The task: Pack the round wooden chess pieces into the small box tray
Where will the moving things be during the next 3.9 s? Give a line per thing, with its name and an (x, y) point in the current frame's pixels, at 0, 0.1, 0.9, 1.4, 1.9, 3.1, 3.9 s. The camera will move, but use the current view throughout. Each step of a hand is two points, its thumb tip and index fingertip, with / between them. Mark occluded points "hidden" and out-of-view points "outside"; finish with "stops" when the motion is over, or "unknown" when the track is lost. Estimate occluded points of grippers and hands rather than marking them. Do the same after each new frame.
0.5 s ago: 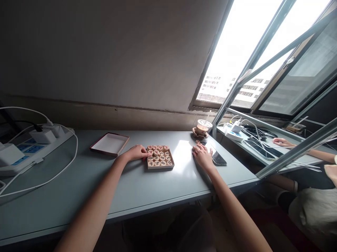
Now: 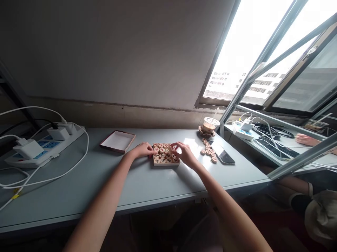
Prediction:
round wooden chess piece: (203, 152) (203, 152) (196, 155) (175, 149) (175, 151) hidden hidden
left hand: (158, 153)/(150, 157) (159, 153)/(150, 157) (162, 152)/(149, 156) (163, 153)/(149, 156) (163, 153)/(149, 156) (157, 146)/(150, 160) (161, 155)/(150, 160)
right hand: (172, 150)/(171, 147) (168, 151)/(167, 148) (198, 155)/(196, 153) (176, 150)/(175, 148) (174, 149)/(174, 150) (163, 152)/(159, 149) (181, 150)/(178, 145)

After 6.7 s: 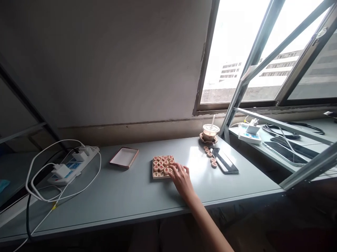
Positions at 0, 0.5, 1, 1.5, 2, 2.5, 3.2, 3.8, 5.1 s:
small square box tray: (164, 167) (164, 167) (164, 167) (164, 167) (164, 167) (164, 167) (164, 167) (164, 167) (163, 158)
round wooden chess piece: (214, 165) (214, 165) (214, 165) (214, 165) (214, 165) (214, 165) (214, 165) (214, 165) (174, 158)
right hand: (170, 171)/(167, 169) (168, 172)/(166, 164) (169, 172)/(168, 171) (170, 169)/(169, 170) (171, 169)/(170, 171) (168, 170)/(166, 166) (169, 163)/(167, 160) (177, 157)/(177, 152) (171, 157)/(170, 155)

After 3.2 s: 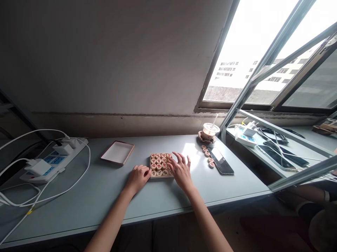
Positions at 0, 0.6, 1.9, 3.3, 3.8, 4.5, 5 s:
small square box tray: (162, 166) (162, 166) (161, 155) (161, 152) stops
round wooden chess piece: (212, 165) (212, 165) (172, 156) hidden hidden hidden hidden
round wooden chess piece: (211, 160) (211, 160) (211, 160) (161, 157) (160, 158) hidden hidden
round wooden chess piece: hidden hidden hidden (205, 153) (205, 153) (188, 157) (162, 156)
left hand: (150, 169)/(149, 177) (150, 169)/(149, 177) (151, 158)/(150, 163) (151, 154)/(150, 160) stops
right hand: (169, 162)/(167, 158) (177, 156)/(177, 150) (171, 155)/(169, 153) (160, 157)/(157, 155) (182, 150)/(180, 146) (188, 160)/(186, 152) (162, 156)/(160, 153)

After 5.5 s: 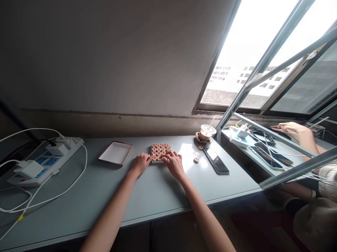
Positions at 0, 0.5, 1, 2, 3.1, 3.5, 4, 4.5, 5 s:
printed cardboard box lid: (116, 153) (116, 153) (116, 153) (116, 153) (115, 152) (150, 143) (167, 150) (162, 152) (162, 153)
round wooden chess piece: (196, 160) (189, 161) (170, 157) (170, 157) hidden hidden hidden hidden hidden
round wooden chess piece: (201, 148) (201, 148) (201, 148) (199, 148) (170, 154) hidden hidden hidden hidden
left hand: (154, 156)/(151, 162) (154, 156)/(151, 163) (152, 155)/(151, 158) (153, 155)/(151, 159) (135, 150)/(132, 144) (138, 141)/(141, 139) unknown
right hand: (163, 158)/(162, 157) (189, 160)/(186, 158) (167, 158)/(166, 155) (197, 149)/(195, 147) (172, 160)/(168, 158) (175, 160)/(180, 147) (176, 156)/(179, 145) (172, 159)/(172, 151) (200, 151)/(196, 147)

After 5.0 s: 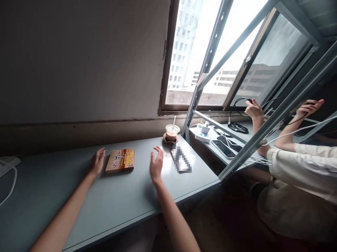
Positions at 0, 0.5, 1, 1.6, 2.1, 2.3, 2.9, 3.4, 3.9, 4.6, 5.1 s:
printed cardboard box lid: (121, 160) (121, 160) (121, 160) (119, 157) (73, 148) (69, 160) stops
round wooden chess piece: hidden hidden hidden hidden (129, 151) (129, 151) (129, 148) (128, 151) (138, 146) stops
round wooden chess piece: hidden hidden hidden hidden hidden hidden hidden (129, 156) (143, 153) (144, 151) (144, 150)
round wooden chess piece: hidden hidden hidden hidden hidden hidden hidden hidden (131, 160) (137, 155) (141, 154)
left hand: (104, 152)/(106, 148) (111, 154)/(113, 149) (109, 152)/(114, 150) (115, 153)/(111, 149) (80, 156)/(88, 145) (88, 162)/(90, 154) (110, 153)/(115, 150) stops
right hand: (155, 151)/(155, 148) (189, 141)/(184, 146) (177, 139)/(175, 144) (123, 150)/(129, 144) (133, 144)/(133, 140) (130, 149)/(130, 148) (131, 147)/(133, 146) (130, 151)/(130, 151) (142, 150)/(145, 150) (133, 154)/(136, 154) (124, 165)/(126, 163)

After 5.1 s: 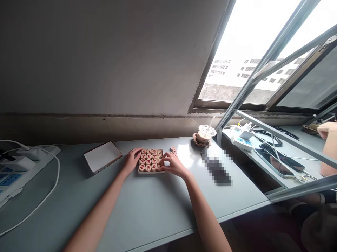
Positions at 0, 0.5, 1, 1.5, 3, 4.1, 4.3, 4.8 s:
round wooden chess piece: (161, 167) (177, 161) stops
round wooden chess piece: hidden (154, 152) (155, 150) (178, 147) hidden (174, 148) stops
right hand: (158, 169)/(159, 166) (176, 158)/(180, 159) (156, 153)/(151, 150) (178, 147)/(178, 145) (167, 153)/(164, 148) (183, 160)/(183, 157) (182, 156)/(180, 153) (153, 169)/(148, 166)

